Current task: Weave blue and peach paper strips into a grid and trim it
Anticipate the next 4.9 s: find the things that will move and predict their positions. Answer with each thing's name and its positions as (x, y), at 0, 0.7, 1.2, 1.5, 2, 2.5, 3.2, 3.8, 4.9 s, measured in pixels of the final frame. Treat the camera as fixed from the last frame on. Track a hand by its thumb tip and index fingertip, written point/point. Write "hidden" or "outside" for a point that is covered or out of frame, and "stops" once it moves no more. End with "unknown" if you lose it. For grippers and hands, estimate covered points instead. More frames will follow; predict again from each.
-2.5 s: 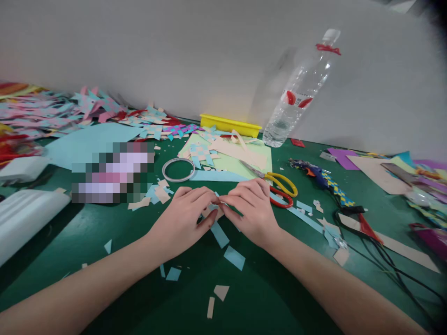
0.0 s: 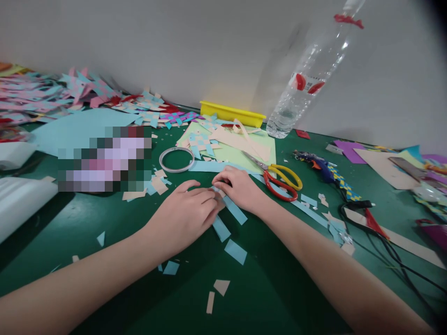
right hand: (218, 183)/(214, 188) (217, 185)/(215, 185) (217, 186)/(217, 188) (220, 178)/(218, 179) (216, 188)/(217, 191) (217, 188)/(218, 193) stops

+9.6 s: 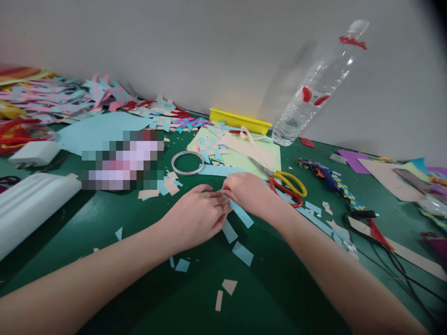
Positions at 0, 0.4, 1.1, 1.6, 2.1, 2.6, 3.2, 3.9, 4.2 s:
left hand: (226, 212)/(230, 211) (227, 212)/(230, 211) (227, 210)/(229, 210) (221, 201)/(221, 199) (221, 201)/(217, 204) stops
right hand: (226, 191)/(230, 195) (227, 190)/(229, 194) (229, 181)/(228, 185) (235, 190)/(234, 192) (230, 190)/(226, 194) (230, 189)/(224, 192) (233, 186)/(228, 188) (228, 185)/(221, 185) (229, 185)/(224, 185)

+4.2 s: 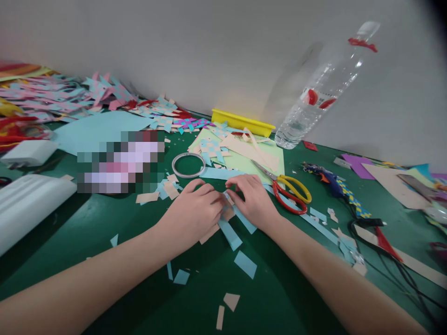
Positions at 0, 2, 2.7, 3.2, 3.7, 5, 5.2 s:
right hand: (231, 190)/(227, 190) (227, 194)/(229, 200) stops

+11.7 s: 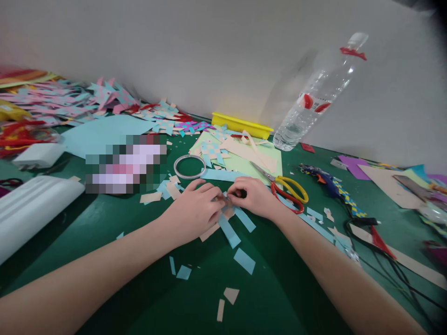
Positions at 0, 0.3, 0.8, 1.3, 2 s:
right hand: (231, 197)/(232, 200) (228, 198)/(228, 199) (228, 196)/(229, 200) (230, 195)/(232, 199) (245, 179)/(246, 183)

